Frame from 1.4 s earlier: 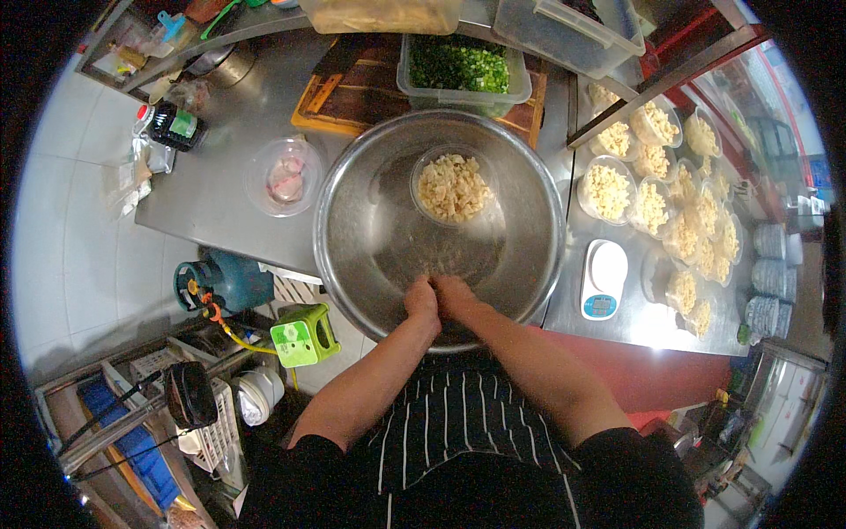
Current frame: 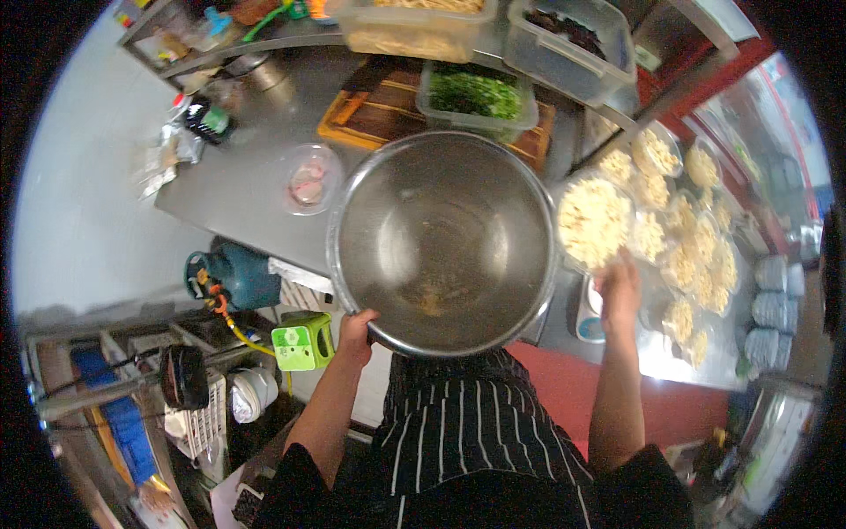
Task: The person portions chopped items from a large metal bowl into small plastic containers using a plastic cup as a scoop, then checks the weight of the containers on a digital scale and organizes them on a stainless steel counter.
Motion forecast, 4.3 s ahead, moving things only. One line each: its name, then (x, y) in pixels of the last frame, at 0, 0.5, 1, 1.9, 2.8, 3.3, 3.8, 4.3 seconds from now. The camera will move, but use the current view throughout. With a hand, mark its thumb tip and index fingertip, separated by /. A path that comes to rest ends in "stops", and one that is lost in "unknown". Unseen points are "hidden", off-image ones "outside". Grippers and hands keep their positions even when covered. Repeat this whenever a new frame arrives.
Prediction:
large stainless steel bowl: (444, 243) (367, 235) (364, 176) (709, 241) (693, 201) (677, 237) (673, 236) (672, 206)
clear tub of chopped pieces: (594, 221) (560, 259) (510, 271) (505, 276) stops
left hand: (376, 310)/(378, 310) (319, 350)/(319, 337) (309, 317)/(310, 302) (618, 197)/(612, 184) (625, 176)/(628, 184) (628, 178)/(631, 186) (620, 181)/(623, 188) (596, 195)/(600, 205)
right hand: (616, 266)/(619, 250) (585, 283)/(581, 273) (531, 287)/(541, 274) (669, 353)/(668, 346) (719, 274)/(722, 266) (721, 275)/(721, 267) (725, 284)/(723, 274) (721, 300)/(724, 285)

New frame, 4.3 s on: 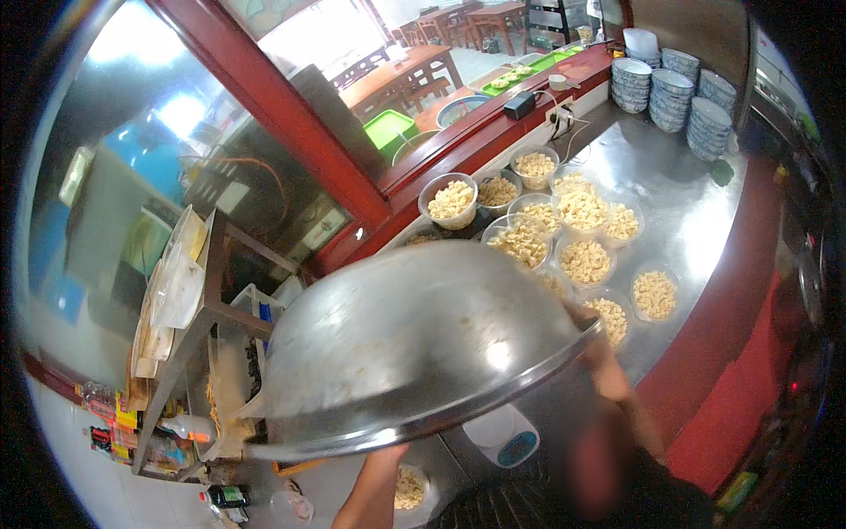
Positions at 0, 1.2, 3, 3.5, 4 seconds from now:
large stainless steel bowl: (416, 346) outside hidden hidden hidden
left hand: (387, 399)/(401, 395) outside outside/(361, 528) outside outside
right hand: (554, 321)/(545, 299) outside outside/(344, 518) outside/(339, 522) outside

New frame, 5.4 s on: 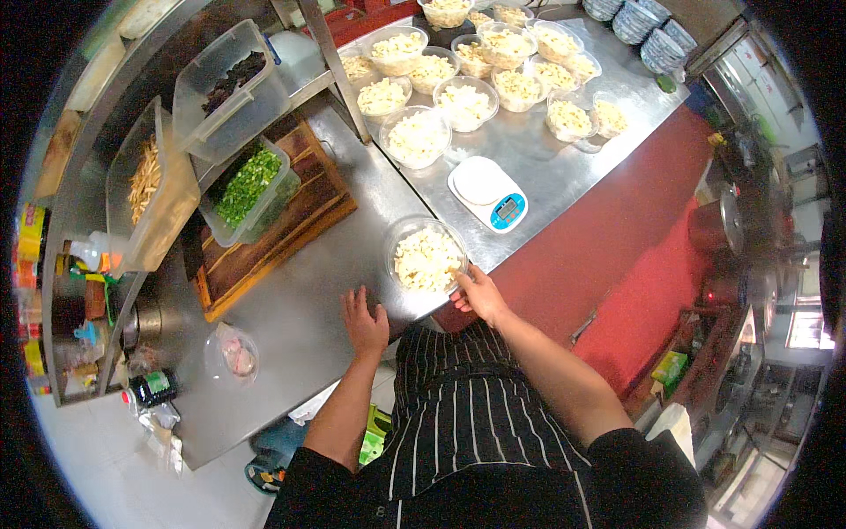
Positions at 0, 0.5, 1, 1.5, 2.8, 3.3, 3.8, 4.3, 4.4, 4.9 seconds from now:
clear tub of chopped pieces: (427, 259) (433, 261) (432, 269) (441, 267) (484, 178) (484, 178) (482, 180) (553, 225) (579, 249) (614, 304)
left hand: (378, 308)/(361, 290) (383, 306)/(362, 284) (383, 306)/(359, 284) (380, 307)/(358, 286) (400, 281)/(366, 277) (399, 281)/(365, 276) (397, 284)/(363, 278) (395, 284)/(363, 279) (394, 282)/(361, 277) (400, 279)/(375, 266)
right hand: (455, 273)/(457, 267) (452, 281)/(455, 269) (453, 284)/(454, 277) (462, 290)/(463, 279) (558, 239)/(556, 251) (553, 213)/(547, 219) (511, 190)/(510, 186) (581, 246)/(580, 232) (599, 271)/(599, 257) (621, 324)/(620, 321)

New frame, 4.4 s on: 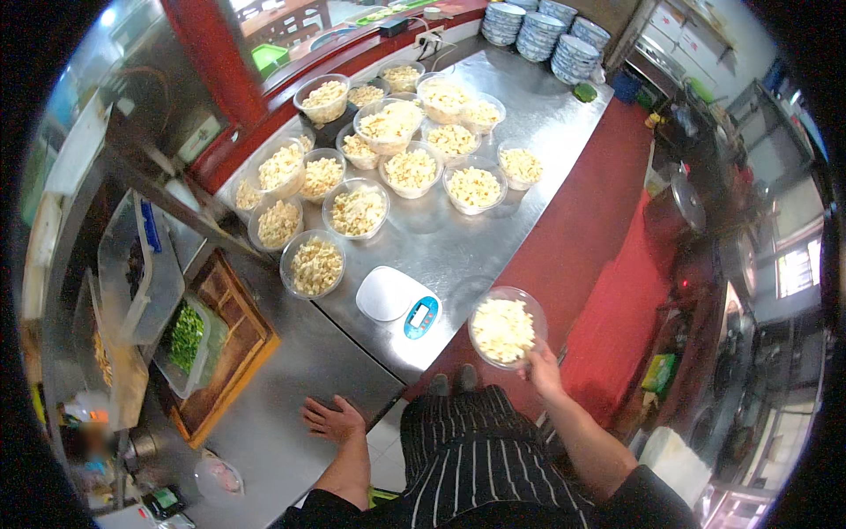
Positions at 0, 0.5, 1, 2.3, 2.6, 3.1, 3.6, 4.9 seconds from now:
clear tub of chopped pieces: (505, 328) (565, 357) (642, 340) (704, 412) (720, 443) (719, 458) hidden hidden
left hand: (335, 400)/(305, 402) (339, 397)/(312, 391) (456, 420)/(455, 415) (618, 265)/(610, 265) (637, 286)/(629, 286) (630, 316)/(619, 317) (620, 321)/(608, 324) (562, 277)/(551, 277)
right hand: (527, 351)/(527, 333) (575, 378)/(573, 375) (653, 361)/(650, 354) (707, 414)/(706, 415) (717, 445)/(716, 443) (714, 452)/(712, 450) (685, 324)/(680, 333) (555, 162)/(545, 155)

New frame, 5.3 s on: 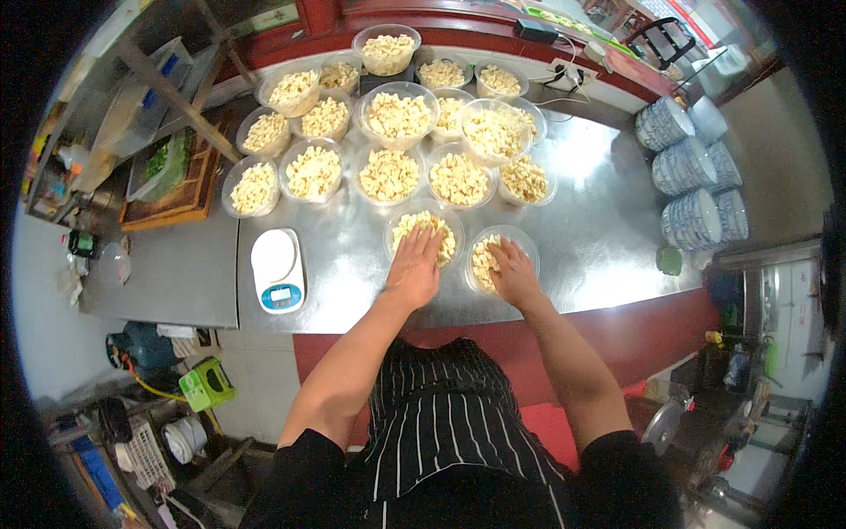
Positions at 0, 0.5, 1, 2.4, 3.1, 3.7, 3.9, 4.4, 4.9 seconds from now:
clear tub of chopped pieces: (498, 261) (495, 269) (580, 213) (548, 96) stops
clear tub of chopped pieces: (496, 131) (496, 131) (496, 131) (584, 150) (561, 137) stops
clear tub of chopped pieces: (398, 115) (398, 115) (398, 115) (394, 127) (497, 239) (573, 192) stops
left hand: (431, 265)/(433, 236) (414, 266)/(418, 240) (355, 286)/(349, 270) (363, 155)/(363, 153) (478, 236)/(472, 222) (393, 278)/(375, 271) (374, 291)/(362, 285) (285, 326)/(286, 331) (277, 308)/(287, 317)
right hand: (490, 271)/(491, 244) (519, 288)/(524, 278) (594, 231)/(590, 226) (592, 172)/(587, 173) (546, 233)/(533, 224) (579, 232)/(569, 231) (530, 250)/(518, 254) (473, 276)/(473, 268) (457, 271)/(458, 262)

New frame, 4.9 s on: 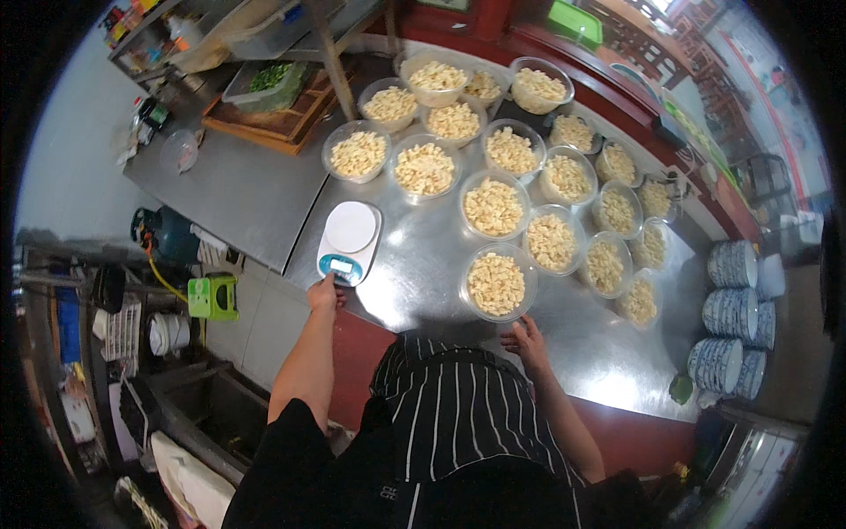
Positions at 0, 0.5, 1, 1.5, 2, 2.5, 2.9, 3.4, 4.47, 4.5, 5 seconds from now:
clear tub of chopped pieces: (436, 77) (436, 77) (436, 77) (436, 77) (436, 77) (424, 76) (414, 116) (401, 267) (418, 298) (416, 298) (426, 285)
white and blue digital scale: (349, 242) (351, 239) (346, 236) (286, 220) stops
left hand: (330, 272)/(335, 284) (360, 249)/(324, 222) (363, 244)/(338, 203) (298, 226)/(286, 187) (359, 128)/(350, 113) (406, 89)/(411, 97) (368, 128)/(369, 134) (364, 282)/(367, 271) (394, 301)/(395, 289) (394, 300)/(396, 289) (395, 290)/(399, 283)
right hand: (515, 323)/(516, 313) (512, 317)/(515, 307) (511, 320)/(517, 313) (506, 315)/(510, 305) (514, 329)/(517, 314) (571, 332)/(582, 328) (614, 330)/(638, 315) (559, 298)/(571, 270) (364, 230)/(362, 195) (360, 232)/(357, 197) (536, 305)/(552, 288)

